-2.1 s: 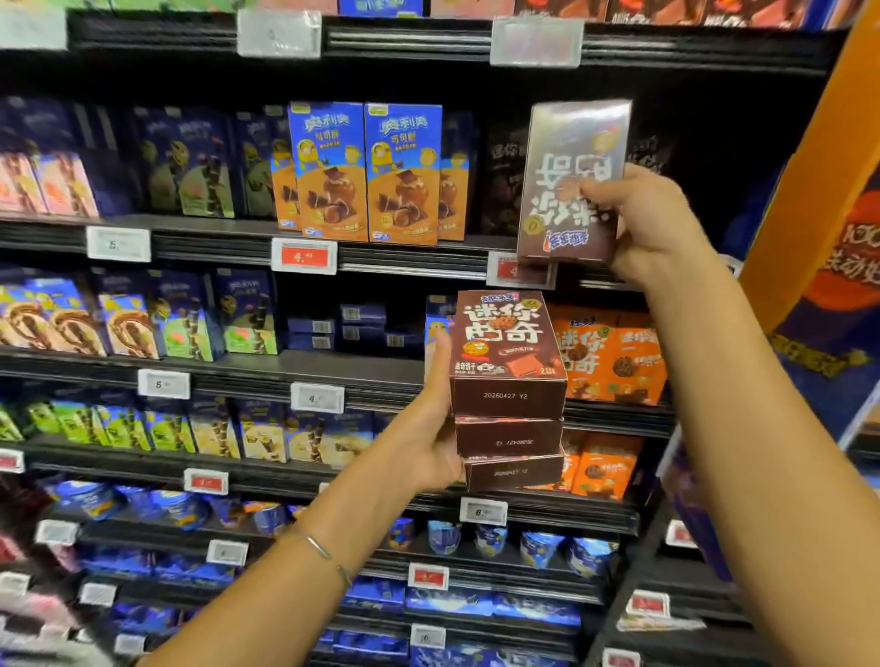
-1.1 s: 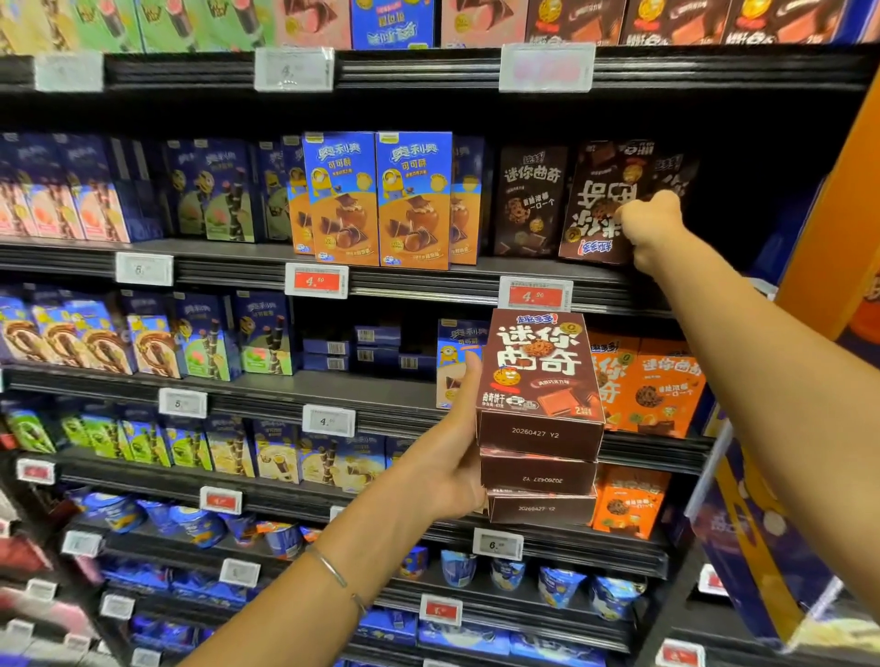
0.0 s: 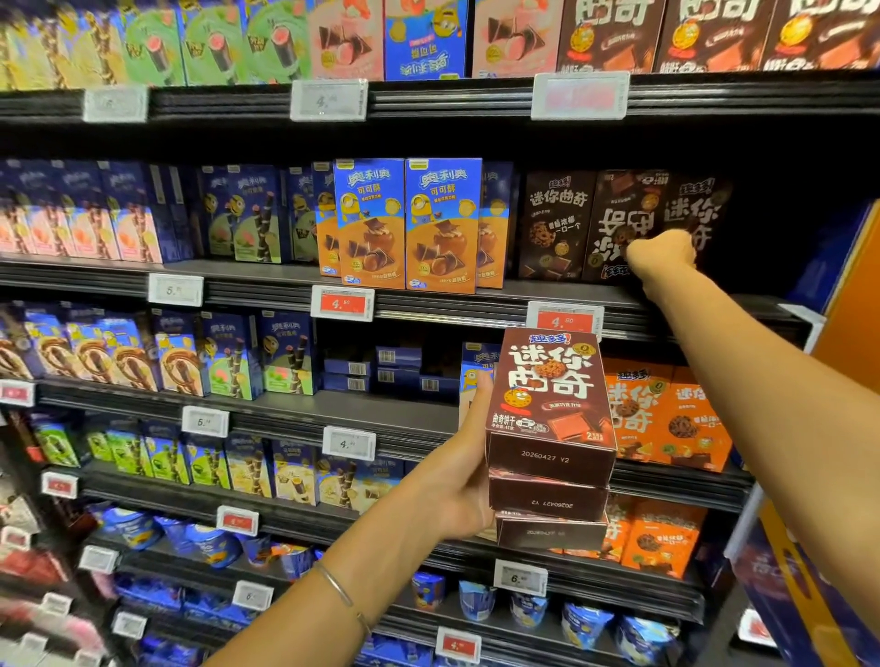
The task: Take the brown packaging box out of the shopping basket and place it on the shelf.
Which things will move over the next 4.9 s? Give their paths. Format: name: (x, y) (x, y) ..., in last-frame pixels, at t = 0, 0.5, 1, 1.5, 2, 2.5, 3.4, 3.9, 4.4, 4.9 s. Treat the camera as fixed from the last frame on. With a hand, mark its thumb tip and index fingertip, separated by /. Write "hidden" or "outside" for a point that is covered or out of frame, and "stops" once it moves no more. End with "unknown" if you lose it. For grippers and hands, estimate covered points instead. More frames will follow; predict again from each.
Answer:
brown mini cookie box: (551, 402) (552, 399) (565, 403) (677, 259) (716, 233) (705, 231) (707, 218) stops
brown mini cookie box: (547, 498) (546, 490) (559, 493) (575, 422) (613, 402) (583, 395) (541, 358) (600, 284) (584, 230) (556, 228)
brown mini cookie box: (550, 534) (551, 528) (557, 525) (569, 512) (586, 491) (564, 487) (509, 402) (483, 362) (470, 364) (475, 351)
left hand: (508, 379)/(541, 434) (502, 377)/(549, 431) (513, 385)/(537, 405) (550, 401)/(552, 404) (570, 382)/(581, 388) (549, 374)/(564, 382) (509, 344)/(522, 338) (474, 313)/(474, 315) (460, 319)/(452, 328) (465, 304)/(463, 311)
right hand: (636, 249)/(651, 250) (623, 218)/(639, 225) (560, 372)/(571, 398) (689, 242)/(682, 256) (732, 221)/(755, 218) (727, 241)/(743, 235) (636, 254)/(635, 255) (596, 283)/(615, 255) (586, 224)/(627, 212) (558, 224)/(596, 216)

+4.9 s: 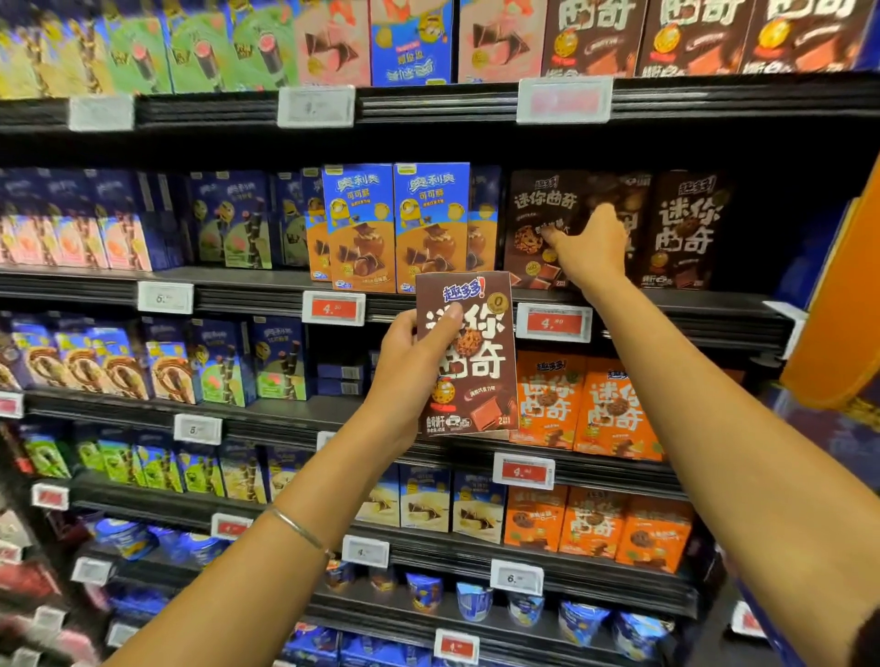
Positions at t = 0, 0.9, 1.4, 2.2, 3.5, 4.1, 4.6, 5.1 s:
brown mini cookie box: (543, 231) (613, 202) (613, 202) (613, 202) hidden hidden hidden hidden
brown mini cookie box: (466, 353) (647, 223) (620, 234) (614, 230) hidden hidden hidden hidden
left hand: (455, 307)/(453, 314) (621, 194)/(582, 157) (552, 251)/(556, 154) (558, 244)/(562, 138) outside outside outside outside
right hand: (547, 226)/(584, 218) (675, 217)/(683, 209) (641, 227)/(666, 229) (634, 230)/(667, 224) outside outside outside outside

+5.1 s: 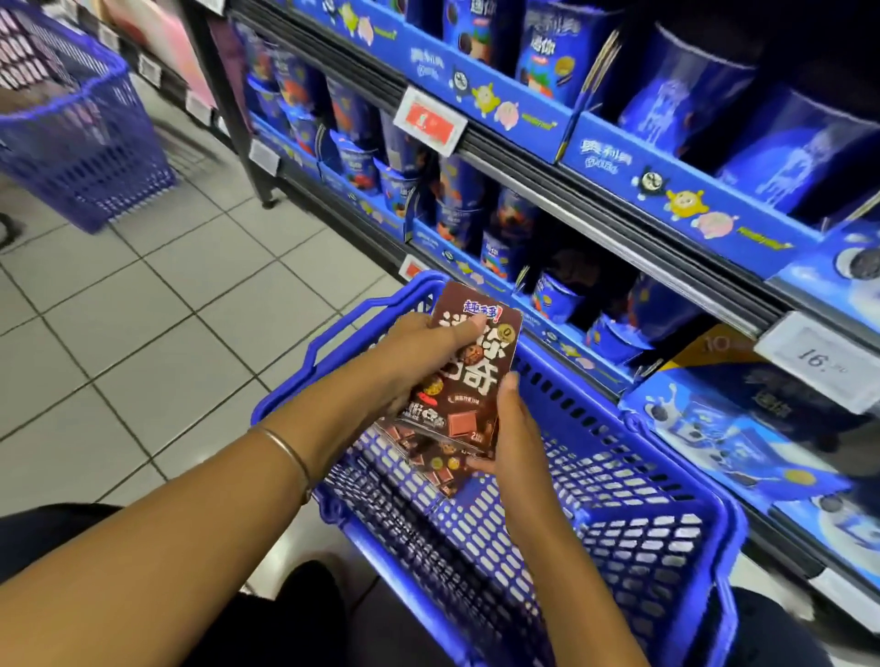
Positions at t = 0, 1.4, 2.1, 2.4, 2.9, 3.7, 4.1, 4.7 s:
brown mini cookie box: (461, 369) (465, 362) (443, 378) (439, 416) (425, 415) (371, 409) (380, 411) (432, 399)
brown mini cookie box: (447, 468) (487, 452) (515, 373) (502, 368) (468, 336) (412, 334) (411, 331) (426, 377)
brown mini cookie box: (401, 437) (401, 437) (401, 437) (401, 437) (401, 437) (468, 383) (507, 325) (425, 266)
left hand: (488, 324)/(480, 347) (488, 312)/(469, 333) (481, 290)/(476, 335) (532, 329)/(491, 325) (491, 326)/(443, 304) (432, 307)/(419, 311) (428, 304)/(393, 299) (362, 263)/(434, 297)
right hand: (502, 375)/(476, 379) (486, 458)/(480, 468) (533, 380)/(517, 377) (519, 364)/(503, 363) (432, 418)/(436, 432) (482, 385)/(475, 398) (537, 338)/(520, 342) (533, 307)/(493, 319)

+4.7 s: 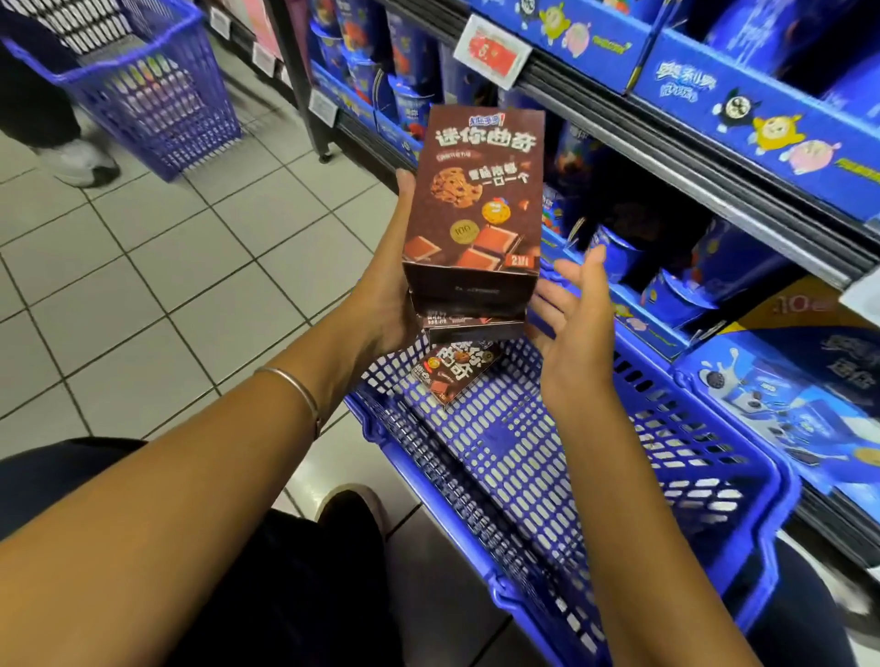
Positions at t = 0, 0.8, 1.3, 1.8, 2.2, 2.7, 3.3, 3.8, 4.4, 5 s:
brown mini cookie box: (474, 331) (495, 350) (490, 336) (483, 247) hidden hidden hidden hidden hidden hidden
brown mini cookie box: (470, 311) (491, 336) (489, 323) outside hidden hidden hidden hidden hidden hidden
brown mini cookie box: (477, 199) (505, 214) (507, 210) (566, 21) hidden hidden hidden hidden hidden hidden
brown mini cookie box: (458, 366) (447, 370) (495, 370) (790, 28) hidden hidden hidden hidden hidden hidden
left hand: (414, 195)/(484, 230) (443, 242)/(477, 272) (454, 249)/(476, 269) (384, 194)/(441, 78) unknown
right hand: (587, 248)/(542, 264) (442, 365)/(475, 381) (521, 348)/(519, 351) (706, 180)/(746, 195) unknown

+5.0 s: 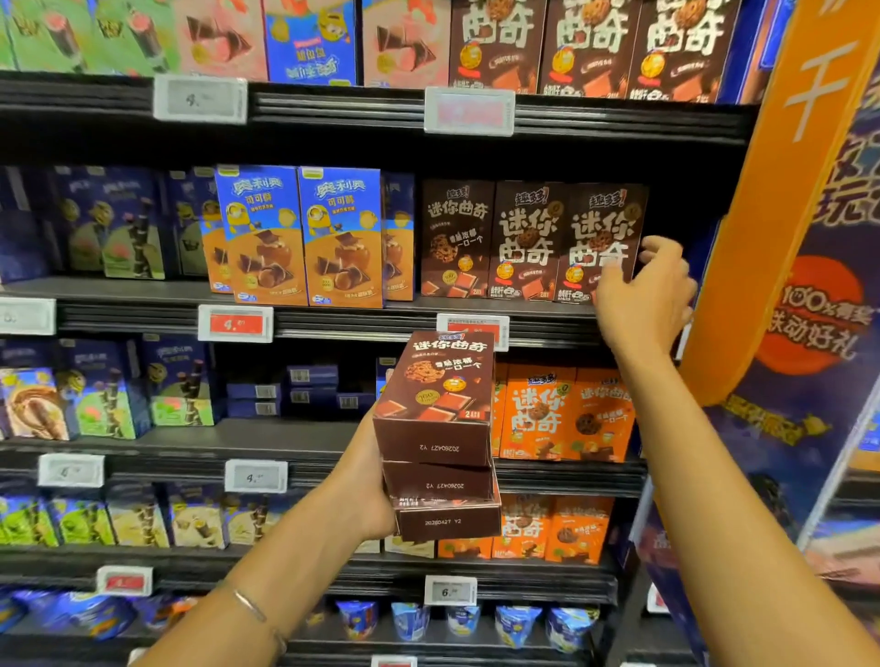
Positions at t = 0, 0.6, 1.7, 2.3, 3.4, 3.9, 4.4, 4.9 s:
brown mini cookie box: (448, 521) (424, 536) (389, 552) (386, 556) (364, 442) (414, 435) (406, 433) (412, 422)
brown mini cookie box: (439, 483) (419, 503) (388, 450) (384, 454) (429, 424) (559, 240) (542, 247) (531, 245)
brown mini cookie box: (436, 393) (420, 409) (461, 242) (454, 242) stops
brown mini cookie box: (601, 245) (622, 227) stops
left hand: (424, 390)/(453, 431) (388, 384)/(432, 421) (351, 391)/(399, 428) (349, 401)/(394, 438) (360, 378)/(385, 395) (368, 371)/(399, 392) (359, 370)/(392, 390) (363, 359)/(393, 379)
right hand: (615, 262)/(644, 244) (441, 380)/(452, 383) (485, 242)/(503, 224) (475, 244)/(501, 226) (456, 428)/(459, 399) (572, 251)/(591, 228) (559, 253)/(581, 237) (567, 270)/(585, 255)

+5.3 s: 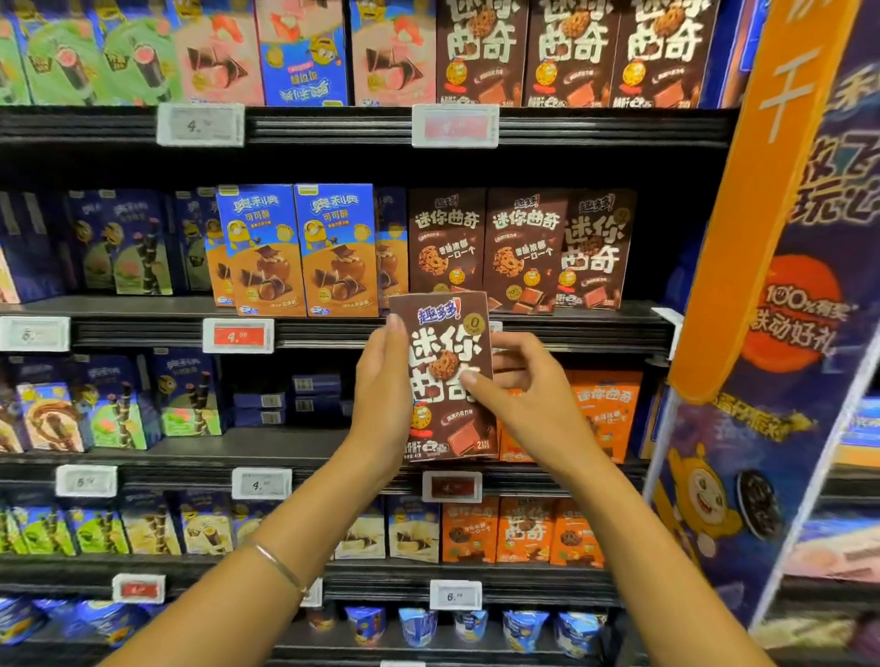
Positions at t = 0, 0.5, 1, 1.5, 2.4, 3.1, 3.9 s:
brown mini cookie box: (443, 377) (617, 256) (621, 255) (604, 252) stops
left hand: (392, 318)/(424, 324) (481, 252)/(444, 228) (467, 249)/(409, 212) (469, 251)/(403, 217) (476, 253)/(411, 221) (325, 287)/(256, 248) (271, 285)/(245, 263)
right hand: (465, 366)/(483, 339) (638, 264)/(646, 246) (641, 255)/(655, 240) (610, 261)/(624, 233) (603, 242)/(629, 240) (481, 267)/(503, 237) (358, 291)/(378, 272)

